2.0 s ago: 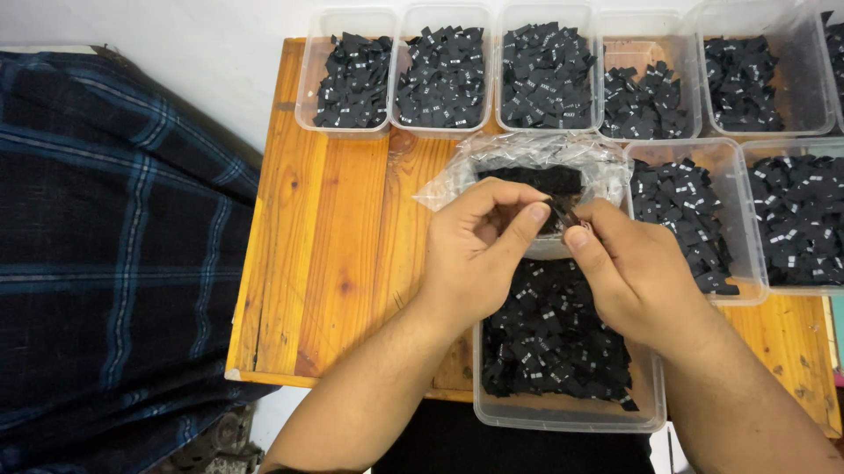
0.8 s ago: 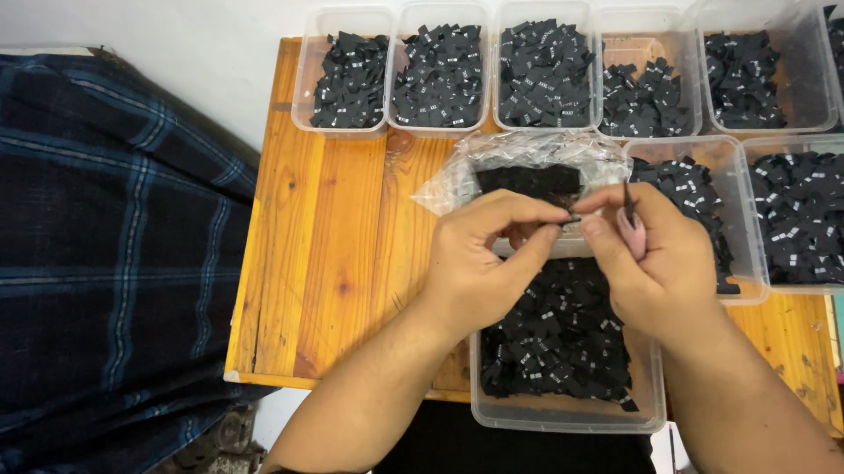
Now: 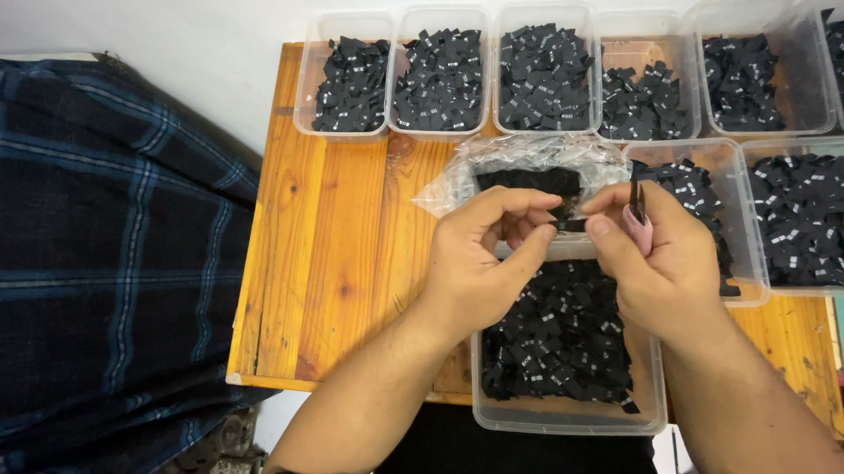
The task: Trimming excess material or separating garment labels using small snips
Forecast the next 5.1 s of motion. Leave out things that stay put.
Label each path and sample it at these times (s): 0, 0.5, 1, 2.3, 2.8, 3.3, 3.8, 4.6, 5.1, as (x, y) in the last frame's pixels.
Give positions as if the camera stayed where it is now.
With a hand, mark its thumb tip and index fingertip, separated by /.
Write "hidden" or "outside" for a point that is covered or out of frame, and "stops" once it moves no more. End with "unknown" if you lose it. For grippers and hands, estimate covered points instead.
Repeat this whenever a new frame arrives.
pink-handled thread snips: (638, 225) (706, 226) (681, 227) (701, 204) (663, 219) (632, 240) (616, 232) (631, 247) (629, 251)
small black garment label: (570, 225) (404, 109) hidden hidden hidden hidden hidden hidden hidden
small black garment label: hidden hidden hidden hidden (548, 234) (550, 224) (553, 219) (575, 248) (581, 262)
left hand: (549, 227)/(556, 202) (412, 119)/(407, 101) (460, 156)/(476, 135) (520, 302)/(516, 310) (548, 243)/(548, 236) (548, 233)/(551, 208) (547, 226)/(557, 214) (569, 251)/(573, 244) (574, 264)/(573, 260)
right hand: (599, 216)/(592, 214) (669, 208)/(656, 191) (640, 217)/(645, 192) (673, 206)/(646, 184) (633, 227)/(612, 206) (580, 241)/(582, 225) (623, 240)/(576, 226) (584, 250)/(588, 253) (594, 260)/(590, 262)

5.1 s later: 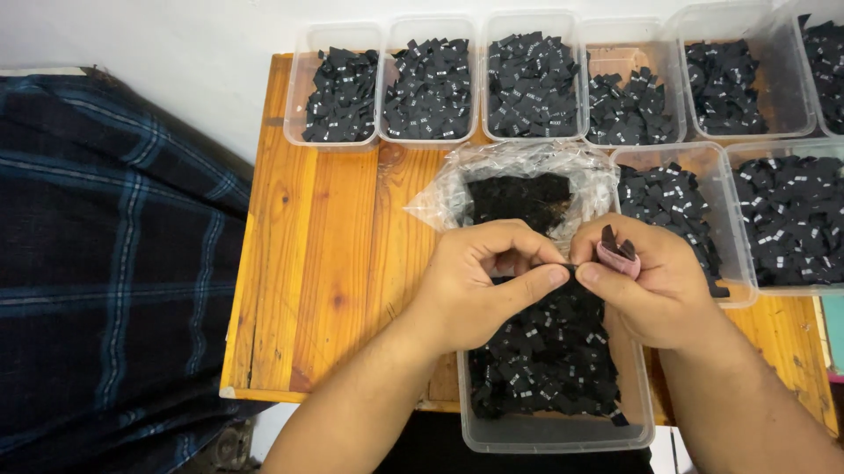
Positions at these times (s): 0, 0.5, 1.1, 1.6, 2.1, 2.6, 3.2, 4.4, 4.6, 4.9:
pink-handled thread snips: (617, 257) (604, 251) (582, 269) (583, 274) (584, 274) (587, 277) (581, 256) (620, 262) (616, 258) (612, 256)
small black garment label: (570, 269) (549, 243) (543, 255) (548, 260) (547, 264) (547, 263) (536, 242) (562, 258) (560, 257) (561, 249)
left hand: (562, 271)/(561, 267) (539, 251)/(542, 240) (534, 257)/(537, 261) (539, 261)/(539, 269) (540, 262)/(538, 272) (538, 259)/(537, 271) (529, 248)/(532, 239) (553, 260)/(554, 260) stops
right hand: (583, 266)/(579, 268) (618, 258)/(563, 242) (579, 283)/(552, 256) (575, 292)/(558, 267) (576, 289)/(564, 269) (575, 289)/(567, 270) (579, 268)/(566, 246) (572, 261)/(576, 254) (576, 253)/(579, 250) (574, 249)/(578, 240)

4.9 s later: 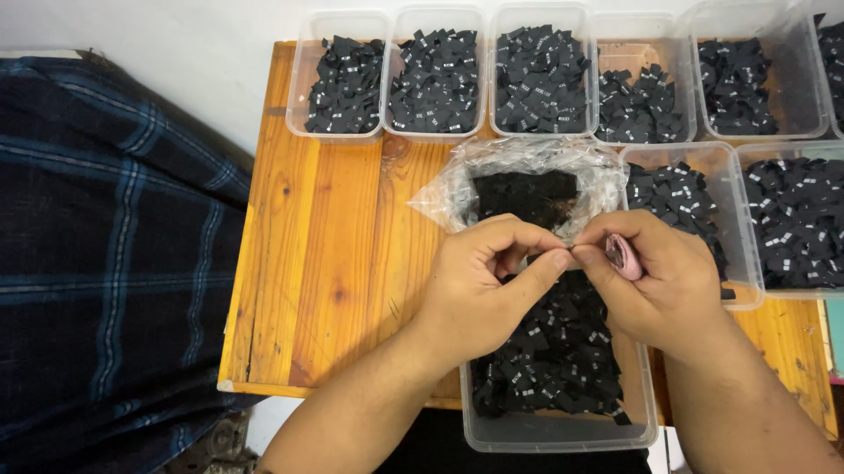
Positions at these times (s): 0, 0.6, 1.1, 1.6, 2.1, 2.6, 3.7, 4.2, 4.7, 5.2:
pink-handled thread snips: (621, 255) (606, 257) (579, 251) (578, 255) (578, 255) (579, 256) (575, 252) (580, 238) (597, 235) (582, 242)
small black garment label: (570, 248) (536, 223) (542, 232) (545, 237) (546, 238) (548, 240) (549, 236) (540, 224) (522, 209) (542, 227)
left hand: (562, 254)/(565, 253) (528, 228)/(533, 223) (533, 234)/(539, 226) (540, 241)/(543, 231) (542, 242)/(544, 232) (544, 245)/(547, 235) (542, 240)/(545, 234) (530, 228)/(534, 208) (515, 217)/(514, 201) (534, 234)/(538, 221)
right hand: (582, 247)/(587, 238) (615, 269)/(576, 243) (580, 265)/(567, 244) (582, 267)/(563, 244) (581, 270)/(564, 243) (579, 269)/(562, 245) (576, 259)/(556, 247) (586, 244)/(563, 247) (585, 244)/(579, 205) (587, 256)/(578, 226)

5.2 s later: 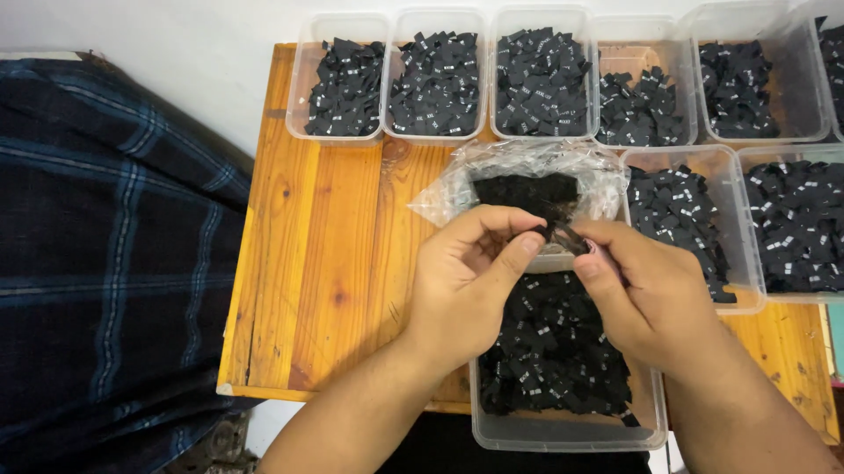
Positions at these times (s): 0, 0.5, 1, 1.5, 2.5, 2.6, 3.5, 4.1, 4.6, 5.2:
pink-handled thread snips: (583, 246) (578, 253) (578, 258) stops
small black garment label: (543, 232) (542, 236) (547, 242) (549, 244) stops
left hand: (535, 238)/(539, 225) (538, 243)/(544, 234) (542, 250)/(548, 242) (546, 252)/(548, 246) (546, 255)/(551, 249) (545, 254)/(550, 250) (545, 254)/(548, 251) stops
right hand: (588, 260)/(579, 230) (581, 268)/(572, 246) (579, 272)/(566, 251) (579, 272)/(567, 254) (579, 274)/(566, 253) (578, 275)/(564, 252) (579, 275)/(567, 254) (578, 277)/(567, 259) stops

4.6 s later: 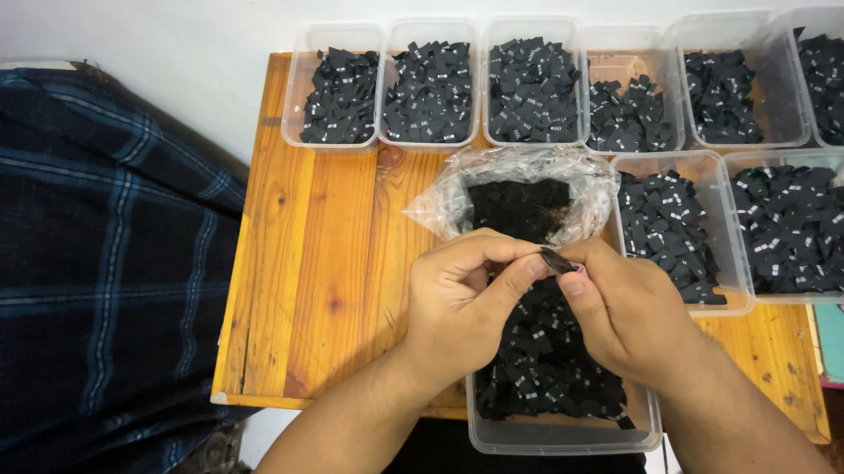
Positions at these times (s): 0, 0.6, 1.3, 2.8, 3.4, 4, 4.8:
pink-handled thread snips: (570, 267) (570, 268) (570, 266) (584, 254) (591, 258) (623, 266) (621, 268)
small black garment label: (542, 253) (542, 253) (542, 252) (514, 224) (508, 227) (533, 240) (559, 260)
left hand: (540, 260)/(543, 259) (541, 261)/(543, 261) (539, 262)/(542, 259) (510, 236)/(508, 220) (505, 227)/(501, 218) (530, 248)/(528, 241) (556, 265)/(553, 246)
right hand: (572, 280)/(561, 264) (570, 279)/(560, 266) (574, 280)/(559, 265) (571, 272)/(581, 217) (566, 270)/(560, 212) (568, 261)/(567, 247) (571, 269)/(571, 265)

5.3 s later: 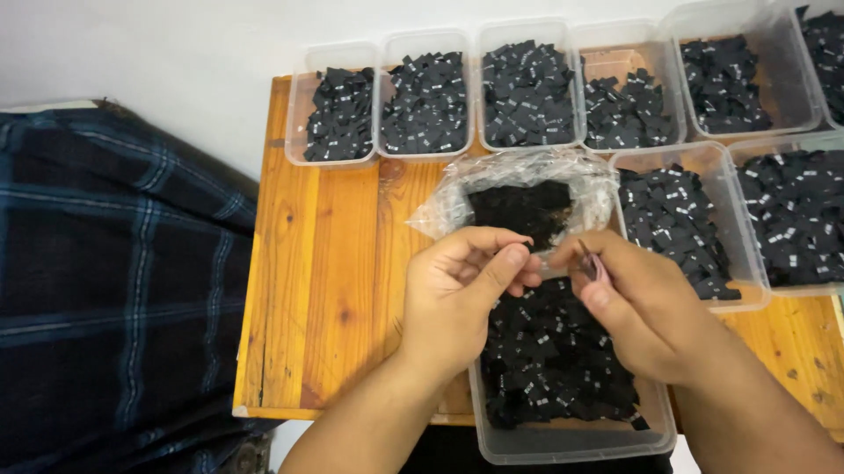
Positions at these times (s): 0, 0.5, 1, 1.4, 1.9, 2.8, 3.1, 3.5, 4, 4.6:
pink-handled thread snips: (592, 267) (571, 271) (567, 275) stops
small black garment label: (530, 246) (536, 255) (540, 261) (540, 263) stops
left hand: (523, 254)/(526, 246) (530, 264)/(534, 257) (535, 273)/(539, 262) (534, 274)/(537, 263) (533, 276)/(539, 266) (534, 275)/(537, 268) (534, 275)/(538, 270) (534, 274)/(536, 271) (536, 278)/(539, 275) (536, 278)/(539, 278)
right hand: (591, 280)/(556, 263) (570, 289)/(555, 272) (564, 292)/(550, 279) (562, 294)/(544, 275) (563, 292)/(546, 279) (563, 292)/(561, 298) (562, 290)/(565, 301) stops

